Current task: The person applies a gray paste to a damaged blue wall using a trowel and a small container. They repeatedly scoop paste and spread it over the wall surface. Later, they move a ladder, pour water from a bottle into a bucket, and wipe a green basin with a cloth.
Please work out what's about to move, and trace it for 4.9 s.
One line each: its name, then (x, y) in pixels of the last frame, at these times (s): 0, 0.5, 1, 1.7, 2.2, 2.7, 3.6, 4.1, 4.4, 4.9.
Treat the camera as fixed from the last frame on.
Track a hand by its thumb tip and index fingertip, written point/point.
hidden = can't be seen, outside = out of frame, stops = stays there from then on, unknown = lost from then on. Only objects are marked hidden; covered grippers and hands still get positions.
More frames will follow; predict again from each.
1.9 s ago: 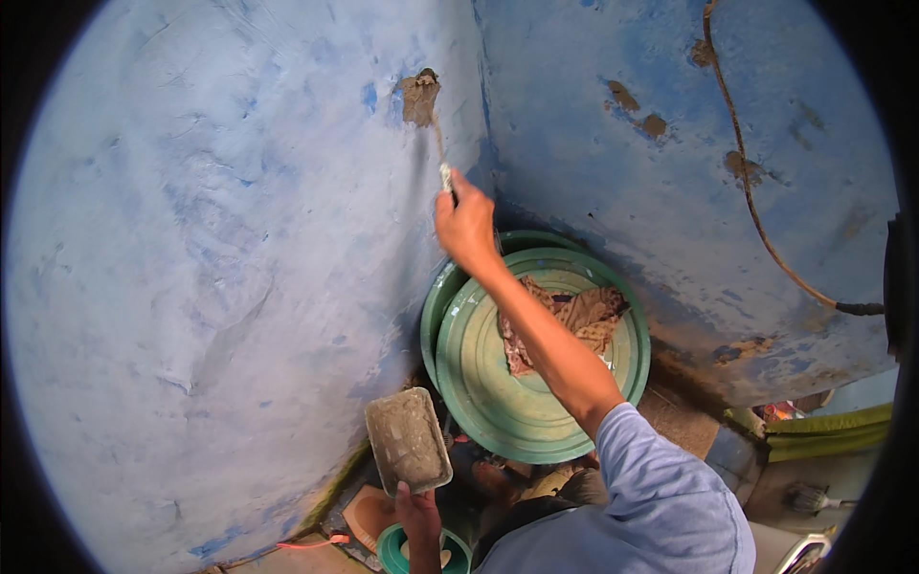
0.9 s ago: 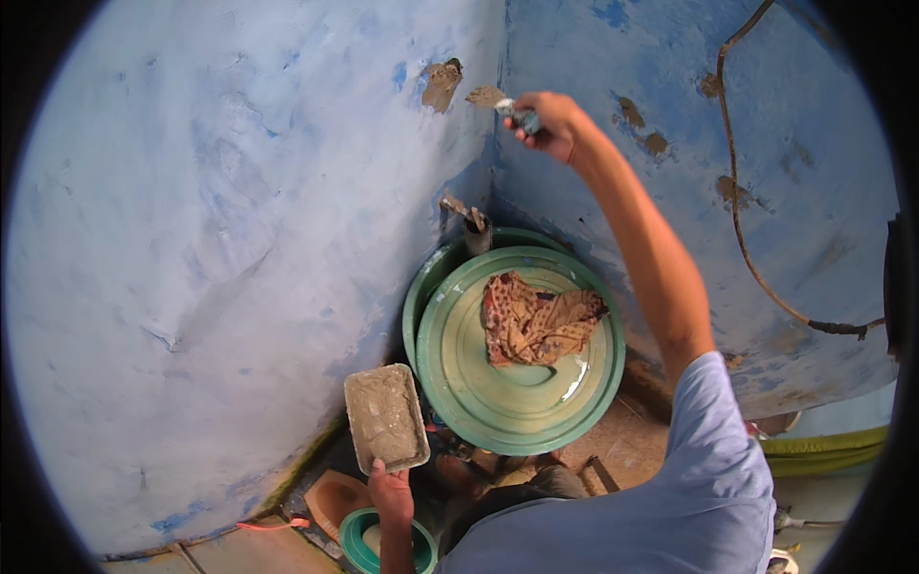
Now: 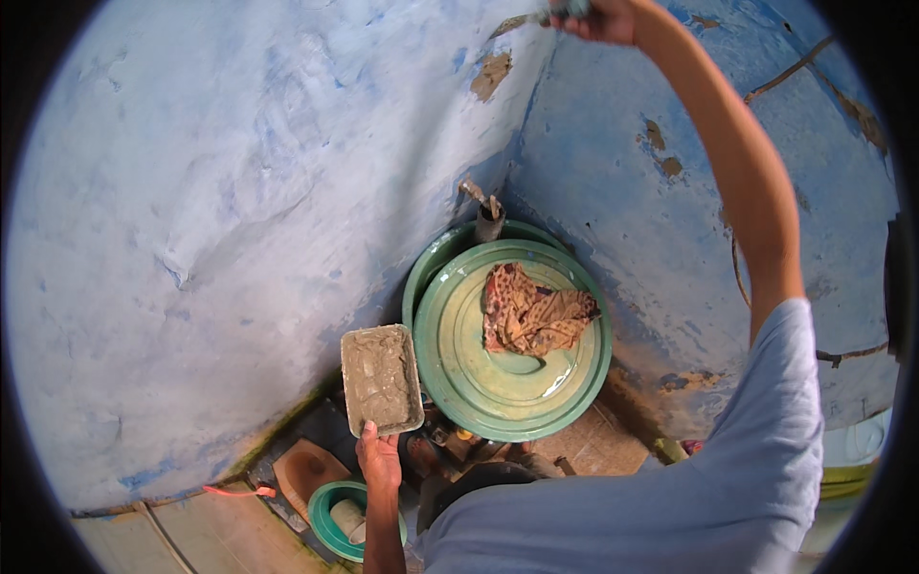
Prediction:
putty knife with white and dark handle: (540, 17) (515, 106) (506, 115) (494, 108) (496, 114) (472, 117) (479, 138) (497, 332) (472, 368) (466, 373)
small rectangular container of gray paste: (381, 380) (378, 387) (384, 385) (374, 399) (382, 392) (382, 393) (383, 393) (389, 349) (405, 354) (430, 372)
left hand: (367, 424)/(369, 406) (364, 431)/(364, 412) (368, 428)/(370, 409) (365, 442)/(360, 422) (370, 435)/(365, 415) unknown
right hand: outside/(548, 17) (510, 125)/(518, 114) (506, 134)/(514, 118) (477, 137)/(498, 118) (486, 134)/(501, 119) (457, 146)/(474, 132) (476, 156)/(488, 137) (528, 352)/(511, 340) (496, 385)/(484, 371) (491, 391)/(478, 371)

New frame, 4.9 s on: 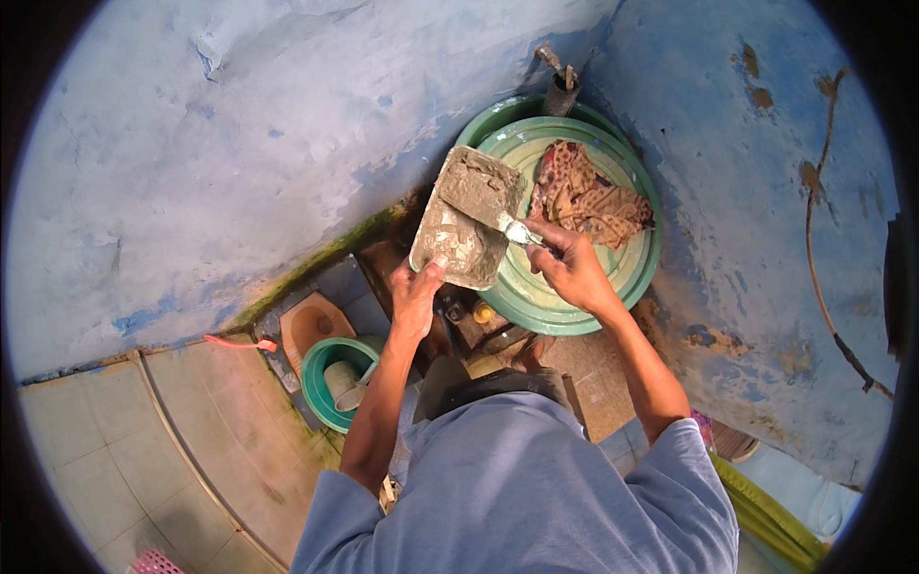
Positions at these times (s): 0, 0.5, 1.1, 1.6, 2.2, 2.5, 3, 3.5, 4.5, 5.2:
putty knife with white and dark handle: (507, 224) (554, 199) (643, 37) outside (613, 21) outside outside (592, 3) hidden outside
small rectangular container of gray paste: (467, 218) (455, 223) (423, 241) (418, 264) (432, 265) (441, 259) (425, 267) (413, 270) stops
left hand: (438, 261)/(439, 242) (418, 254)/(425, 238) (395, 272)/(399, 260) (401, 296)/(403, 282) (406, 297)/(413, 291) (413, 294)/(418, 276) (396, 305)/(401, 284) (383, 311)/(386, 288) (381, 304)/(382, 281) (387, 309)/(386, 293)
right hand: (531, 251)/(520, 227) (561, 244)/(566, 212) (650, 53)/(644, 58) (610, 8)/(586, 8) (609, 33)/(596, 40) (629, 4)/(615, 5) outside (599, 18)/(581, 19) unknown

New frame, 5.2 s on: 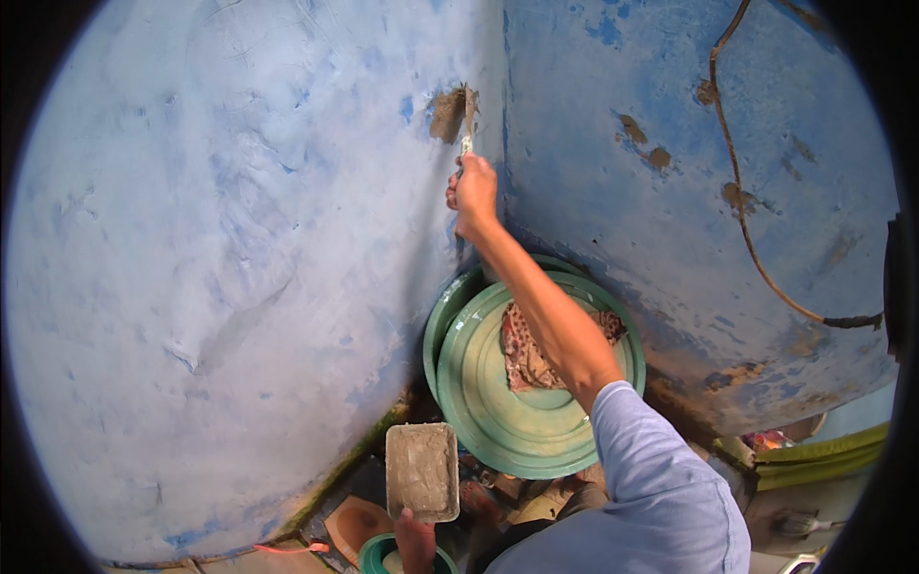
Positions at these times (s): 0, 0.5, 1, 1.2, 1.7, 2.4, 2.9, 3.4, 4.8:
putty knife with white and dark handle: (468, 139) (452, 191) (470, 157) (461, 190) (479, 133) (483, 154) (468, 164) (523, 350) (796, 471)
small rectangular container of gray paste: (422, 472) (425, 472) (427, 470) (428, 468) (427, 466) (426, 467) (425, 463) (464, 381) (797, 450)
left hand: (415, 509)/(411, 495) (422, 507)/(415, 496) (411, 506)/(408, 486) (410, 507)/(410, 486) (410, 504)/(408, 482) (410, 505)/(405, 484) (406, 501)/(404, 480) (445, 422)/(447, 405) (668, 416)/(672, 417)
right hand: (467, 154)/(456, 162) (450, 215)/(443, 221) (473, 169)/(464, 181) (474, 197)/(464, 212) (486, 144)/(479, 160) (492, 165)/(480, 177) (478, 175)/(467, 190) (555, 366)/(551, 374) (783, 473)/(782, 470)

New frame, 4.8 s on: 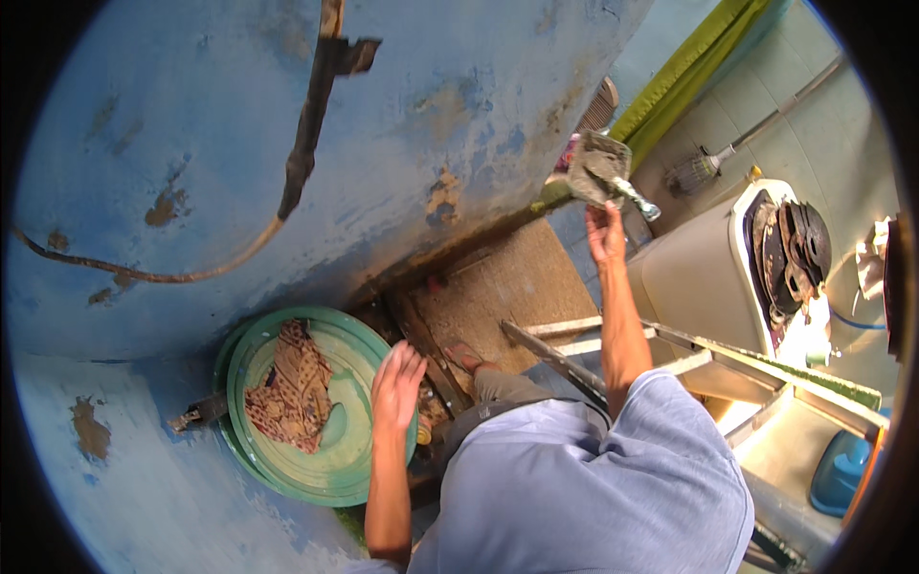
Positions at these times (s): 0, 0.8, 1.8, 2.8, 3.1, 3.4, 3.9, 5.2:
putty knife with white and dark handle: (622, 185) (653, 76) (658, 51) hidden hidden hidden hidden hidden
small rectangular container of gray paste: (597, 169) (638, 76) (639, 59) hidden hidden hidden hidden hidden
left hand: (390, 360)/(401, 346) (419, 537)/(424, 536) (448, 549)/(456, 540) (533, 475)/(539, 475) (557, 458)/(564, 456) (570, 466)/(576, 462) (575, 462)/(577, 460) (535, 380)/(541, 389)
right hand: (607, 203)/(604, 200) (641, 81)/(633, 86) (632, 50)/(629, 54) (524, 238)/(526, 239) (493, 228)/(495, 227) (475, 243)/(475, 241) (479, 255)/(482, 255) (387, 236)/(387, 232)

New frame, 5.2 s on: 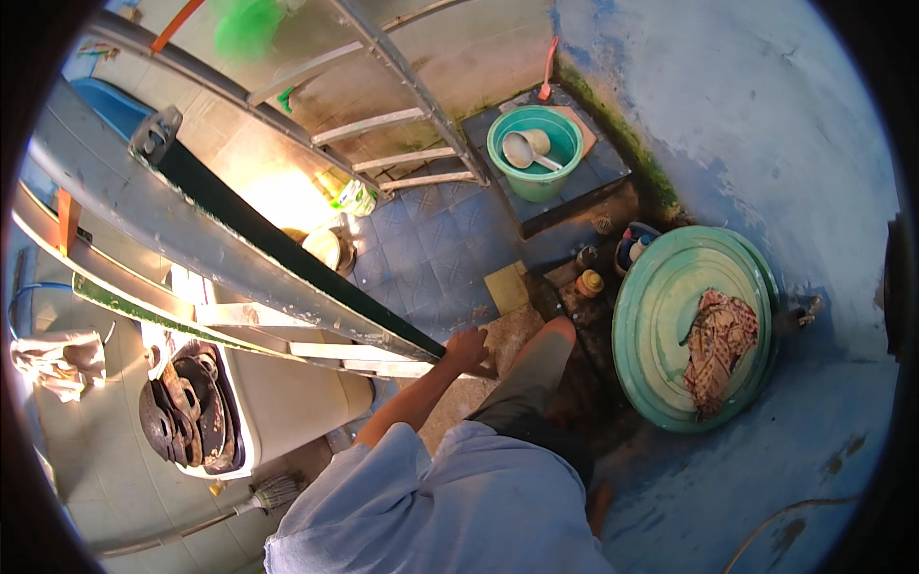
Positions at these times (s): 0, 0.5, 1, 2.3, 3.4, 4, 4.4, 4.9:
aluminum folding ladder with orange rungs: (273, 215) (273, 215) (273, 215) (290, 108) (309, 95) (311, 130) (316, 117) (317, 115)
left hand: (488, 353)/(481, 340) (513, 384)/(511, 372) (138, 335)/(122, 328) (41, 212)/(61, 198) (39, 212)/(57, 204) stops
right hand: (602, 475)/(600, 476) (602, 428)/(608, 428) (515, 310)/(509, 308) unknown

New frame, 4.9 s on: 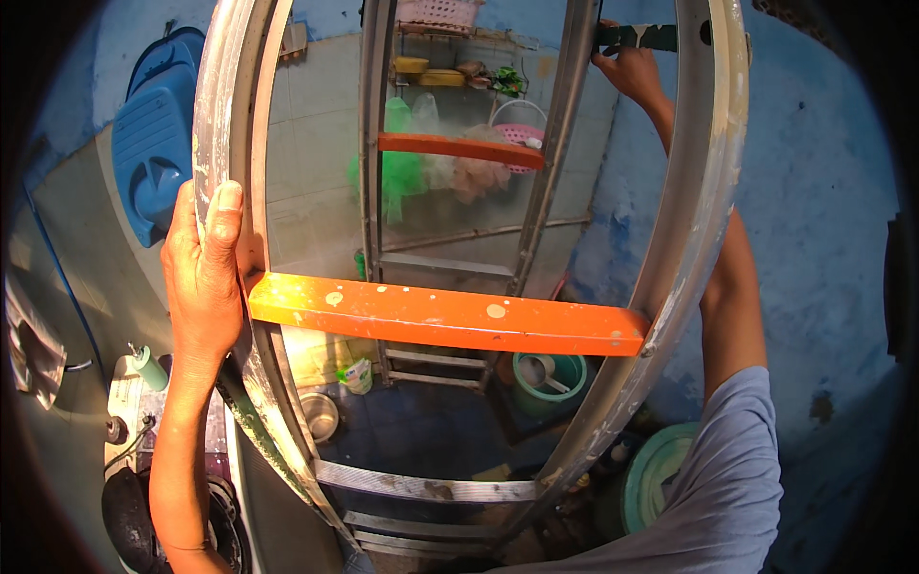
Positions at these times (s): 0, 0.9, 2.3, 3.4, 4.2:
aluminum folding ladder with orange rungs: (448, 313) (451, 327) (586, 337) (488, 276) (461, 329)
left hand: (228, 184)/(237, 193) (184, 183)/(203, 168) (805, 116)/(812, 79) (577, 18)/(566, 12) (566, 18)/(561, 8)
right hand: (594, 49)/(600, 21) (590, 141)/(600, 129) (553, 183)/(558, 167) (557, 27)/(556, 13) (557, 25)/(554, 13)

